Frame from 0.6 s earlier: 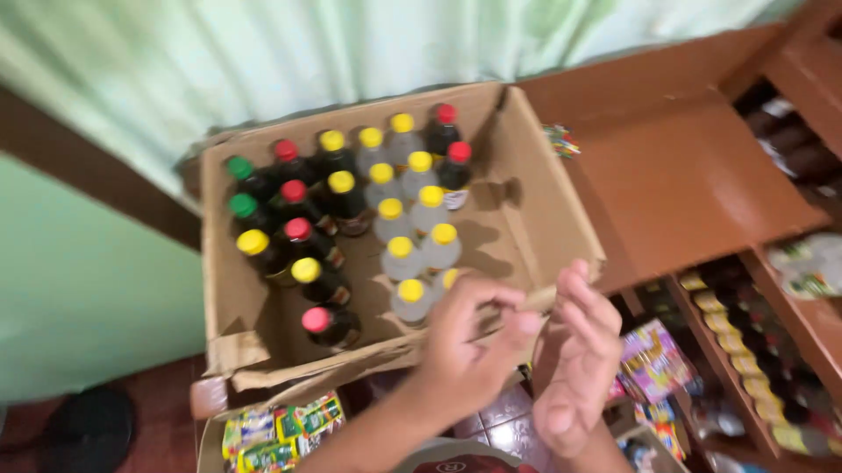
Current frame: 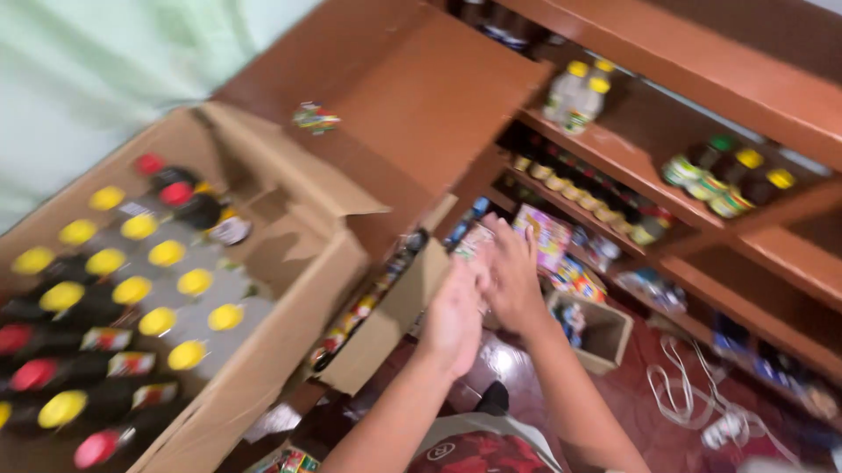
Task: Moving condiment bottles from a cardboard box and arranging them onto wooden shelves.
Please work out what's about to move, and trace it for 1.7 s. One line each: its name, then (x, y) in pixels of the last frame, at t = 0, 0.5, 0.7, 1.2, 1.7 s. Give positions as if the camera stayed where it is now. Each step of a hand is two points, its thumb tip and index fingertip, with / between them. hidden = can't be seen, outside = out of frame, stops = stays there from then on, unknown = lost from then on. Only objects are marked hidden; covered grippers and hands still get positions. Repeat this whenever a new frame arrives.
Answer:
left hand: (457, 260)/(484, 239) (506, 315)/(506, 308) (523, 271)/(515, 285) (640, 258)/(645, 269) (678, 180)/(677, 178)
right hand: (485, 276)/(482, 232) (755, 263)/(705, 237) (780, 271)/(755, 254) (731, 263)/(693, 251) (682, 235)/(688, 228)

